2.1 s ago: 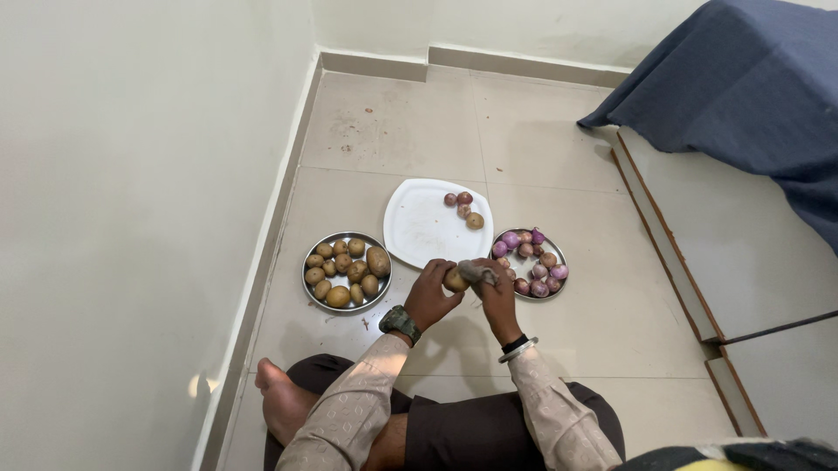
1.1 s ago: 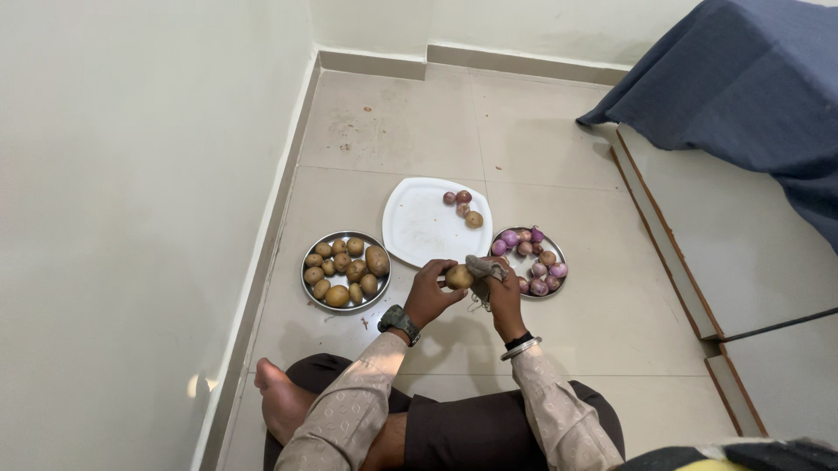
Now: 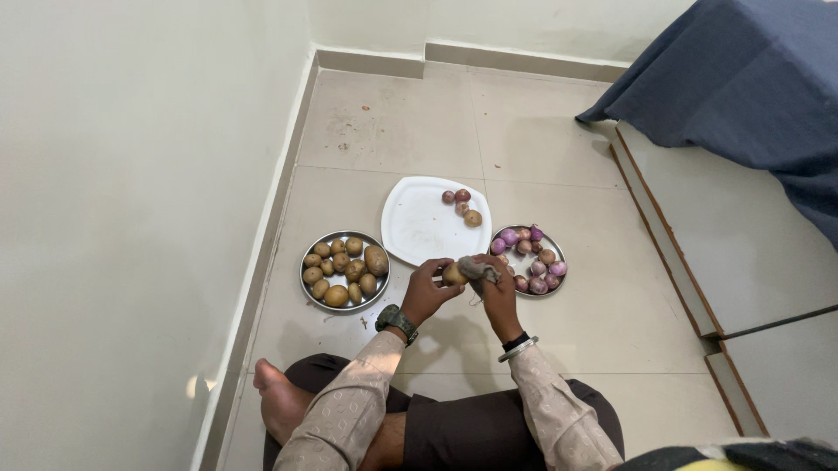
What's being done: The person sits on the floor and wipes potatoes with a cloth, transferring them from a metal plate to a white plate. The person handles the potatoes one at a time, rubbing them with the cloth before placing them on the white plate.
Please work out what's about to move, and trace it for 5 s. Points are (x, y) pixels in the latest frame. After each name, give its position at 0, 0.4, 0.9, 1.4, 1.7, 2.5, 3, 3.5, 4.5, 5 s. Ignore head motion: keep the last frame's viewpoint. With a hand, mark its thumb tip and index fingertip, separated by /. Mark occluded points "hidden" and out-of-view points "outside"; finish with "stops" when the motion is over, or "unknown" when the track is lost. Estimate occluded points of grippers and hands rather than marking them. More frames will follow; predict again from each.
round brown potato: (454, 275) (457, 274) (455, 272) (451, 274) (448, 277) (454, 282) (446, 279) (441, 275) (433, 281) (436, 280)
gray wiping cloth: (475, 270) (482, 272) (480, 271) (471, 271) (462, 274) (472, 276) (469, 292) (463, 297) stops
left hand: (461, 288)/(452, 263) (461, 287)/(452, 262) (461, 287)/(452, 260) (459, 288)/(451, 261) (461, 289)/(450, 263) (463, 297)/(453, 267) (454, 286)/(448, 272) (438, 275)/(440, 269) (431, 279)/(437, 282) (437, 284)/(438, 276)
right hand: (481, 276)/(475, 261) (484, 272)/(480, 260) (484, 273)/(477, 259) (475, 278)/(471, 265) (473, 282)/(466, 267) (477, 281)/(474, 267) (471, 298)/(473, 277) (469, 299)/(465, 280) (463, 308)/(459, 289) (467, 306)/(462, 288)

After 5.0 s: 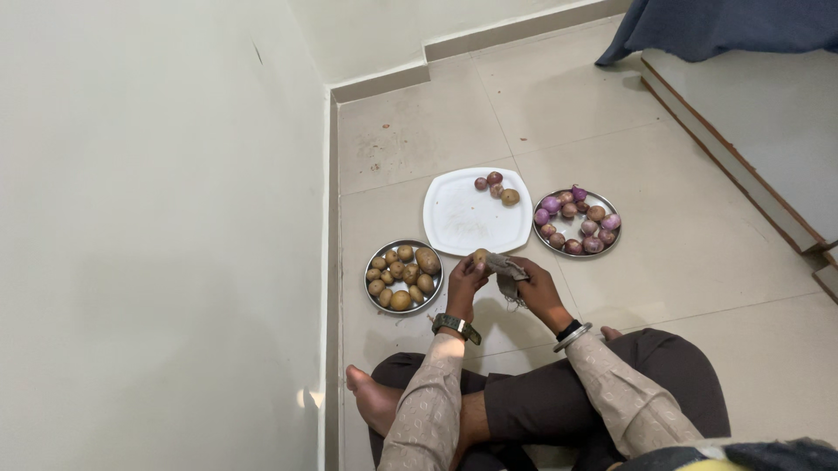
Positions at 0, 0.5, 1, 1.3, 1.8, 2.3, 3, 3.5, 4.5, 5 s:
round brown potato: (481, 259) (474, 263) (482, 270) (496, 276) (480, 271) (472, 263) (497, 276) (480, 271) (486, 272) (490, 275)
left hand: (482, 263)/(482, 255) (475, 262)/(478, 254) (479, 264)/(488, 262) (493, 272)/(499, 267) (477, 265)/(485, 263) (467, 261)/(477, 260) (491, 270)/(499, 267) (472, 264)/(485, 264) (483, 265)/(489, 263) (488, 266)/(493, 261)

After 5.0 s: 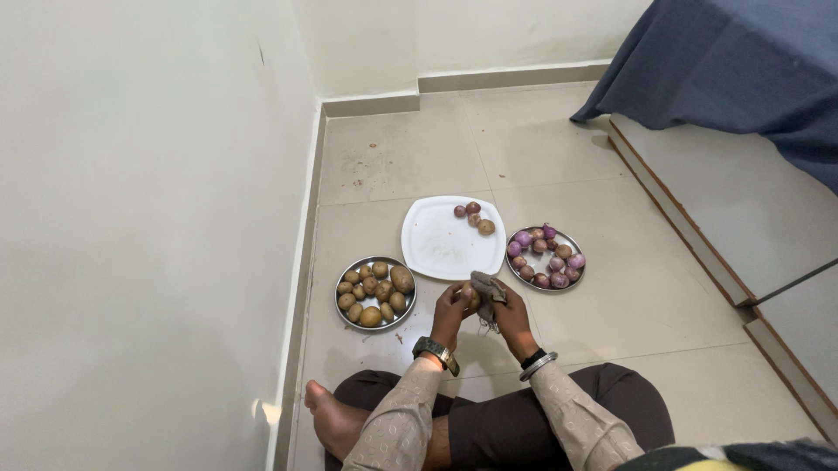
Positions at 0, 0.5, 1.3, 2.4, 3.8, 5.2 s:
left hand: (469, 288)/(472, 284) (459, 287)/(465, 285) (463, 286)/(468, 283) (468, 293)/(469, 285) (455, 289)/(455, 282) (467, 294)/(470, 288)

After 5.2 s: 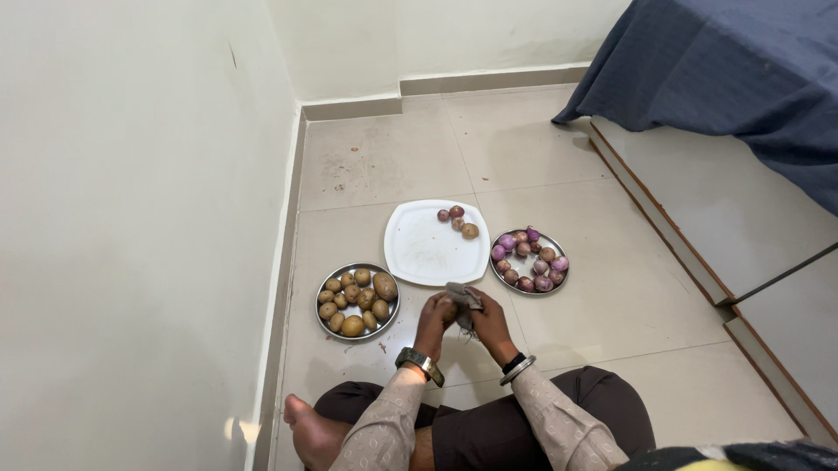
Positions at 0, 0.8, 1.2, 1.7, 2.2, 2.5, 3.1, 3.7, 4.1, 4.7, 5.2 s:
left hand: (448, 300)/(451, 294) (457, 299)/(455, 292) (440, 293)/(447, 292) (430, 290)/(439, 293) (429, 289)/(438, 291) (444, 294)/(449, 295) (442, 293)/(449, 294) (432, 288)/(441, 289) (451, 295)/(454, 294) stops

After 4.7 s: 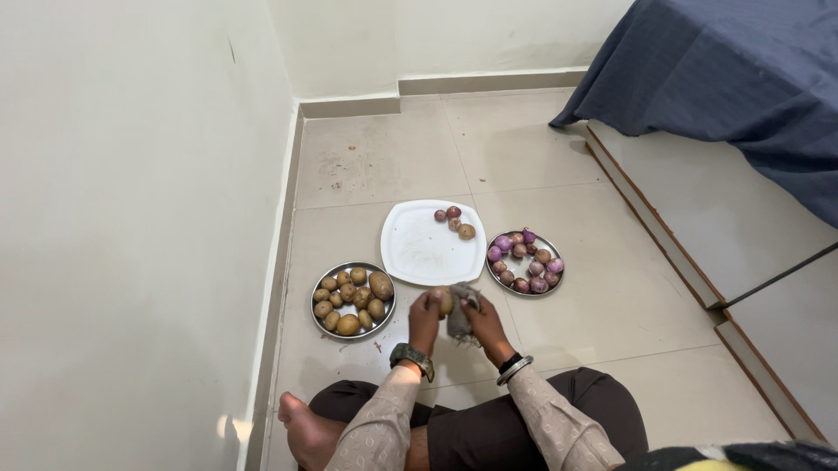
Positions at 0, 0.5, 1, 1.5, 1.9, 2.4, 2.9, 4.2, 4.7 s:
left hand: (437, 291)/(443, 292) (443, 293)/(447, 294) (447, 297)/(452, 298) (447, 296)/(451, 296) (438, 293)/(444, 294) (432, 291)/(441, 293) (435, 291)/(443, 292) (463, 303)/(455, 304) (465, 305)/(458, 298)

